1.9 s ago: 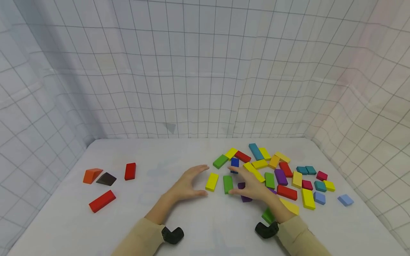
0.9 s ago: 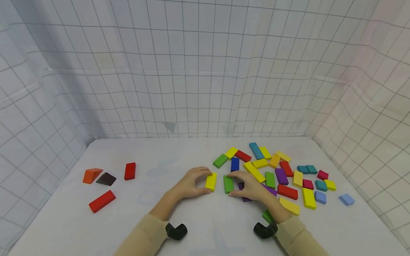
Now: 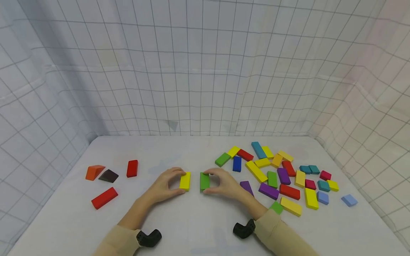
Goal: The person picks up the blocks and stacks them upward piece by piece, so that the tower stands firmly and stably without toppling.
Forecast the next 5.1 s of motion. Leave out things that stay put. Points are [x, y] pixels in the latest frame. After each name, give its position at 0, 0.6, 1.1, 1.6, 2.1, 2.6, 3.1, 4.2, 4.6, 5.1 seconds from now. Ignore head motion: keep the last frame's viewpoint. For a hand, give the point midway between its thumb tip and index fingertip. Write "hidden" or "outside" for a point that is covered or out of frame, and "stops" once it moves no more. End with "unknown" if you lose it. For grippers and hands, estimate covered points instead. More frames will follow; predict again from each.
yellow rectangular block: [185, 181] [178, 183] stops
green rectangular block: [204, 182] [192, 184] [187, 184] stops
green rectangular block: [222, 159] [222, 159] [222, 159] [222, 159] [222, 159] [222, 159] [222, 159] [221, 163] [219, 165] [210, 174]
left hand: [180, 183] [171, 185] [170, 185] [170, 185] [169, 186] [171, 184] [195, 169] [216, 167] [216, 166] [206, 174]
right hand: [197, 182] [184, 184] [179, 185] [177, 185] [177, 186] [181, 181] [228, 177] [237, 191] stops

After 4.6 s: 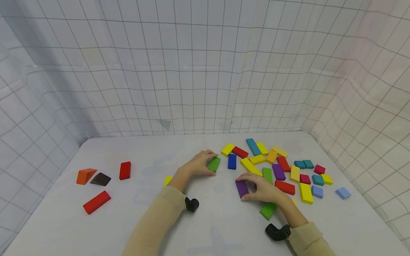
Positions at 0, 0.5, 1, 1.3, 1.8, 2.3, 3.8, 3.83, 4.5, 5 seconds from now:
green rectangular block: [214, 164] [205, 173] [190, 181] [188, 184] stops
purple rectangular block: [242, 188] [242, 188] [237, 187] [219, 184] [199, 184] stops
left hand: [211, 165] [201, 174] [187, 183] [186, 184] [186, 185] [185, 185] [164, 186] stops
right hand: [232, 189] [232, 189] [227, 188] [208, 185] [189, 184] [189, 184] [192, 184] [192, 184] [227, 159] [222, 163]

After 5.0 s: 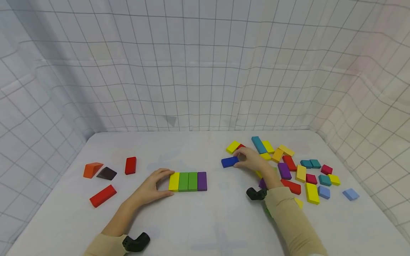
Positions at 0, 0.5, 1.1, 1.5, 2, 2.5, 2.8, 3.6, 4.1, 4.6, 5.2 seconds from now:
dark blue rectangular block: [230, 162] [199, 160] [186, 164] [181, 167] stops
yellow rectangular block: [233, 147] [233, 147] [233, 147] [233, 147] [233, 147] [233, 147] [233, 147] [229, 149] [215, 155] [202, 162] [198, 166]
right hand: [226, 161] [197, 161] [184, 163] [180, 164] [178, 167] [184, 161] [217, 142] [225, 147] [212, 156] [200, 162] [197, 164]

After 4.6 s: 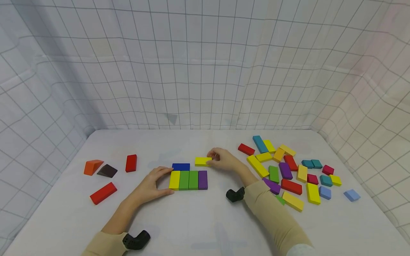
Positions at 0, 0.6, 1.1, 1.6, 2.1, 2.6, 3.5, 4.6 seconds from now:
red rectangular block: [246, 149] [246, 149] [246, 149] [246, 149] [245, 149] [241, 151] [203, 172] [178, 194]
right hand: [201, 161] [198, 163] [197, 165] [204, 155] [241, 146] [237, 150] [200, 173] [175, 195]

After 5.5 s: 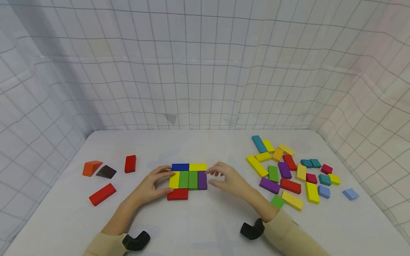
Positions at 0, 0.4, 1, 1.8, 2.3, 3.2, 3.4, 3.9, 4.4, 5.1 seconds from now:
green rectangular block: [277, 202] [277, 202] [275, 206] [228, 195] [199, 196] stops
purple rectangular block: [270, 186] [270, 186] [270, 186] [270, 186] [270, 186] [270, 186] [270, 186] [270, 185] [269, 185] [257, 189]
right hand: [201, 178] [251, 179] [269, 201] [225, 196] [197, 197] [194, 192] [194, 192] [225, 174] [262, 184] [249, 188]

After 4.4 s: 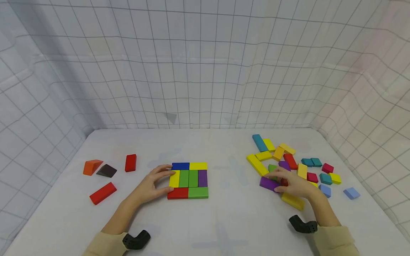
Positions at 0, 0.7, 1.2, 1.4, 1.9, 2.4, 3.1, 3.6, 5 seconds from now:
purple rectangular block: [270, 184] [257, 188] [213, 180] [194, 176] [180, 178] [179, 178] [178, 178] hidden hidden
green rectangular block: [273, 169] [273, 169] [273, 169] [273, 169] [273, 169] [273, 169] [273, 169] [273, 173] [201, 176]
right hand: [262, 183] [249, 187] [206, 180] [187, 178] [173, 178] [175, 178] [193, 169] [260, 167] [197, 177]

